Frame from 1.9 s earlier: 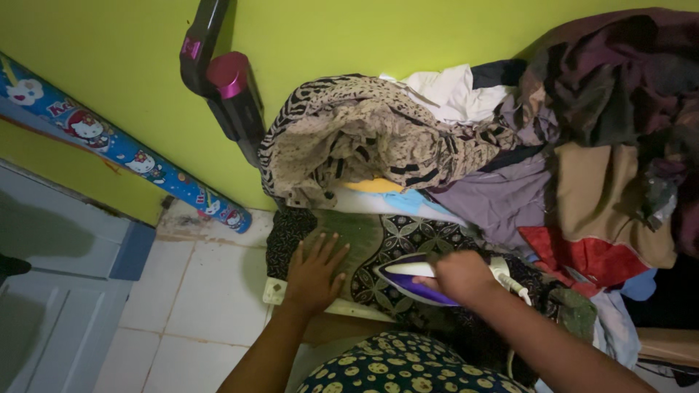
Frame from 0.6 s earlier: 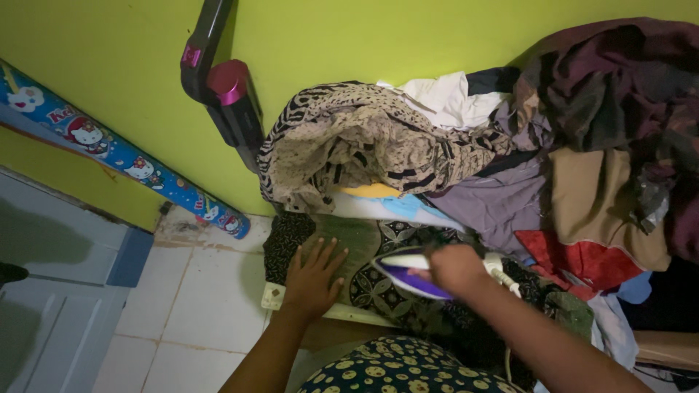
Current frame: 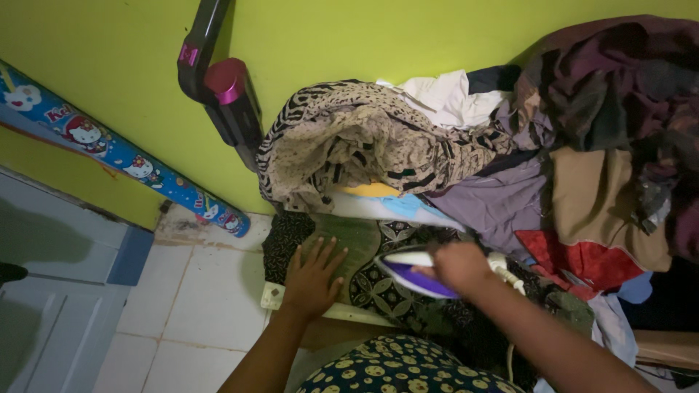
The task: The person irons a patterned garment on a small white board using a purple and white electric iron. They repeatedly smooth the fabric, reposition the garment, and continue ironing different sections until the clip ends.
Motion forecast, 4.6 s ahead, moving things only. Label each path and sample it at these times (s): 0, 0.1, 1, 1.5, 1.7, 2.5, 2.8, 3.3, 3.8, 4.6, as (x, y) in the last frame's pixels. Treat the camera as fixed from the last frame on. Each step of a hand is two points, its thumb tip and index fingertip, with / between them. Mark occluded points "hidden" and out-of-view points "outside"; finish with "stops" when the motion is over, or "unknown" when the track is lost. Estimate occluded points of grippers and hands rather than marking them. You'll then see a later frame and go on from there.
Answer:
purple and white electric iron: (437, 272) (429, 279) (445, 246) (443, 243) (438, 251) (416, 291) (431, 274) (424, 287) (426, 285) (481, 261)
green and black patterned garment: (406, 260) (406, 256) (401, 275) (400, 274) (400, 278) (408, 255) (398, 290) (407, 254) (407, 255) (407, 273)
left hand: (341, 280)/(345, 249) (340, 279)/(344, 249) (340, 279)/(344, 250) (340, 280)/(345, 250) (341, 280)/(345, 250) (340, 280)/(344, 250) (341, 281)/(345, 251) (340, 280)/(344, 250) (341, 281)/(345, 250) (366, 293)/(365, 259)
right hand: (415, 274)/(445, 266) (408, 283)/(437, 273) (423, 240)/(447, 232) (423, 237)/(447, 238) (421, 247)/(445, 244) (394, 302)/(415, 281) (407, 279)/(429, 264) (403, 289)/(424, 270) (407, 290)/(429, 274) (458, 242)/(480, 237)

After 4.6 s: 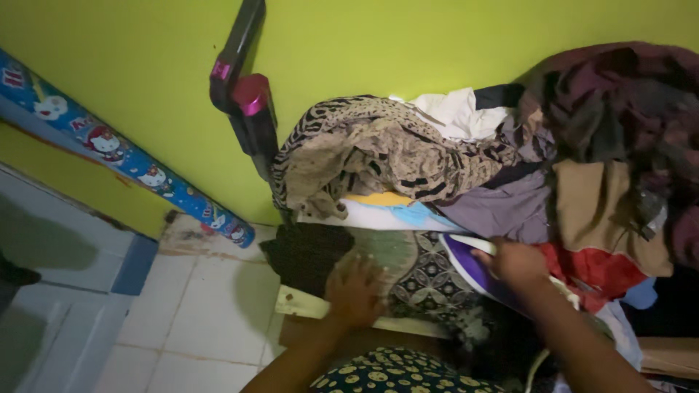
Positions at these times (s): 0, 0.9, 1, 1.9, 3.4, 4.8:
purple and white electric iron: (497, 272) (404, 289) (403, 288) (404, 291) (415, 271) (388, 265)
green and black patterned garment: (424, 282) (452, 264) (453, 262) (450, 263) (469, 277) (458, 273)
left hand: (383, 301)/(382, 268) (357, 309)/(334, 242) (358, 310)/(335, 243) (354, 300)/(339, 242) (340, 262)/(345, 233) (352, 280)/(338, 230)
right hand: (475, 253)/(496, 248) (382, 290)/(406, 275) (380, 288)/(405, 275) (382, 291)/(409, 280) (411, 263)/(413, 259) (386, 249)/(390, 229)

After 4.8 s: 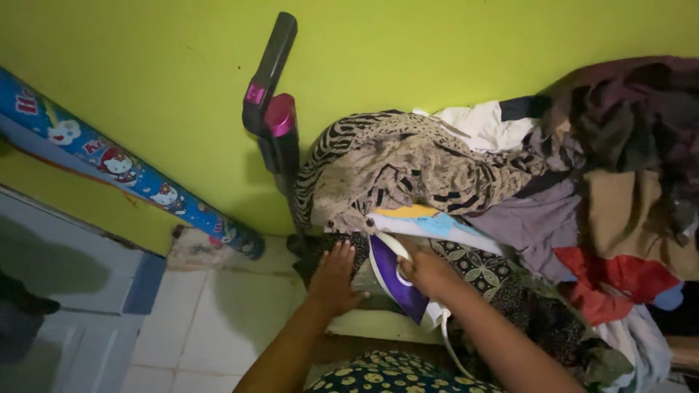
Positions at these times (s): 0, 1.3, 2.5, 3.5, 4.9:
purple and white electric iron: (405, 278) (525, 302) (445, 288) (404, 266) (406, 273)
green and black patterned garment: (475, 282) (465, 285) (390, 277) (377, 280) (399, 248)
left hand: (369, 295)/(351, 245) (404, 305)/(394, 268) (329, 259)/(321, 257) (322, 255)/(317, 264) (356, 268)/(341, 239)
right hand: (403, 262)/(404, 241) (523, 285)/(517, 262) (439, 279)/(429, 253) (401, 280)/(389, 255) (377, 276)/(400, 264)

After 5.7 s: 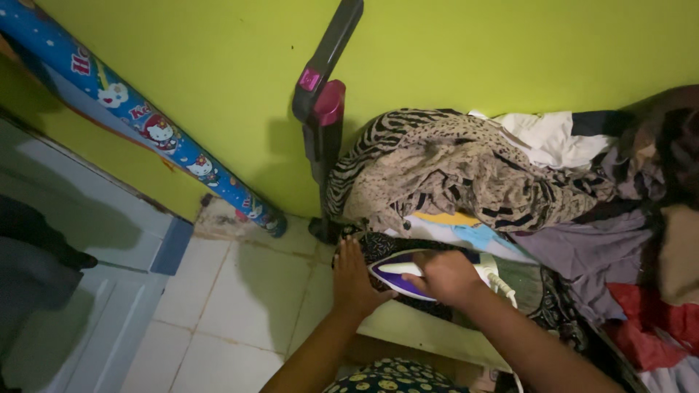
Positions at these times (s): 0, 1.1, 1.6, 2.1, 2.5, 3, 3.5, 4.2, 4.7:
purple and white electric iron: (430, 275) (435, 268) (488, 273) (450, 274) (483, 272) (463, 270) (442, 279) (493, 293) (594, 350)
green and black patterned garment: (459, 295) (441, 302) (441, 290) (439, 303) (440, 291) (436, 297) (457, 314) (456, 309) (480, 334)
left hand: (396, 295)/(353, 240) (396, 299)/(360, 239) (395, 299)/(361, 239) (392, 300)/(359, 241) (398, 297)/(362, 239) (395, 299)/(362, 240) (394, 297)/(361, 238) (399, 298)/(417, 270) (439, 302)/(433, 280)
right hand: (406, 279)/(420, 262) (411, 269)/(430, 255) (464, 264)/(488, 262) (425, 267)/(444, 260) (461, 268)/(479, 255) (440, 259)/(459, 253) (418, 276)/(441, 264) (473, 277)/(489, 268) (610, 354)/(612, 336)

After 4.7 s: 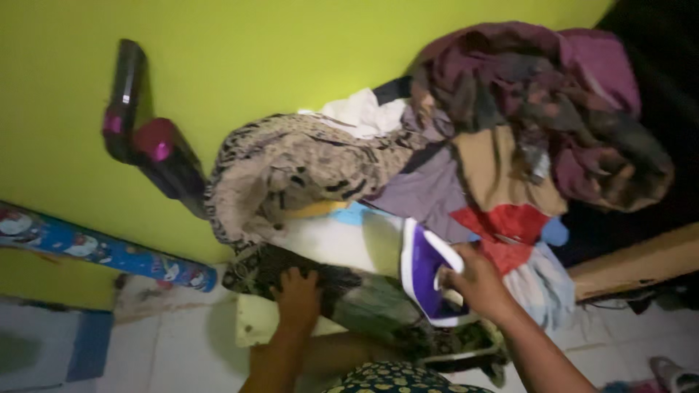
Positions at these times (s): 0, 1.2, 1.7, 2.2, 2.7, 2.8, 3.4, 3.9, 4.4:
purple and white electric iron: (434, 274) (488, 256) (491, 254) (499, 262) stops
green and black patterned garment: (366, 302) (394, 309) (368, 304) (376, 300) (382, 311) (369, 304) (372, 324) (358, 336) (367, 327)
left hand: (322, 290)/(312, 272) (309, 261)/(329, 251) (221, 240)/(251, 214) (204, 236)/(241, 234) (416, 331)/(415, 269) (413, 340)/(422, 285) (393, 312)/(388, 301) (325, 298)/(322, 293) (319, 305)/(328, 256)
right hand: (442, 271)/(442, 256) (495, 267)/(505, 261) (494, 262)/(503, 251) (434, 337)/(431, 323) (424, 310)/(413, 304) (423, 312)/(415, 306) (421, 307)/(425, 303) (456, 335)/(452, 334) (447, 328)/(437, 319)

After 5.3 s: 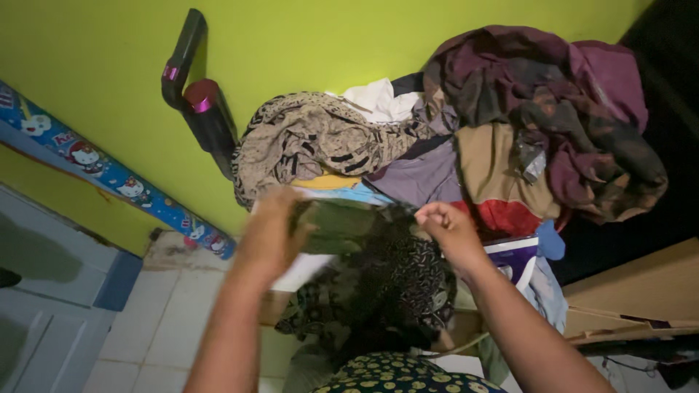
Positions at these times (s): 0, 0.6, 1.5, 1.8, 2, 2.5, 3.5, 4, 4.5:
green and black patterned garment: (371, 273) (359, 283) (331, 308) (319, 331) (299, 372) outside (347, 275) (349, 271) (353, 277)
left hand: (309, 223)/(301, 194) (336, 258)/(353, 240) (275, 265)/(273, 259) (195, 285)/(194, 281) (154, 333)/(155, 334) outside (301, 213)/(303, 210) (356, 256)/(357, 229) (357, 271)/(357, 240)
right hand: (421, 219)/(419, 217) (435, 266)/(432, 246) (402, 332)/(407, 307) (415, 316)/(419, 298) (404, 334)/(407, 340) (478, 367)/(464, 354) (405, 247)/(409, 235) (384, 248)/(384, 237) (396, 255)/(392, 238)

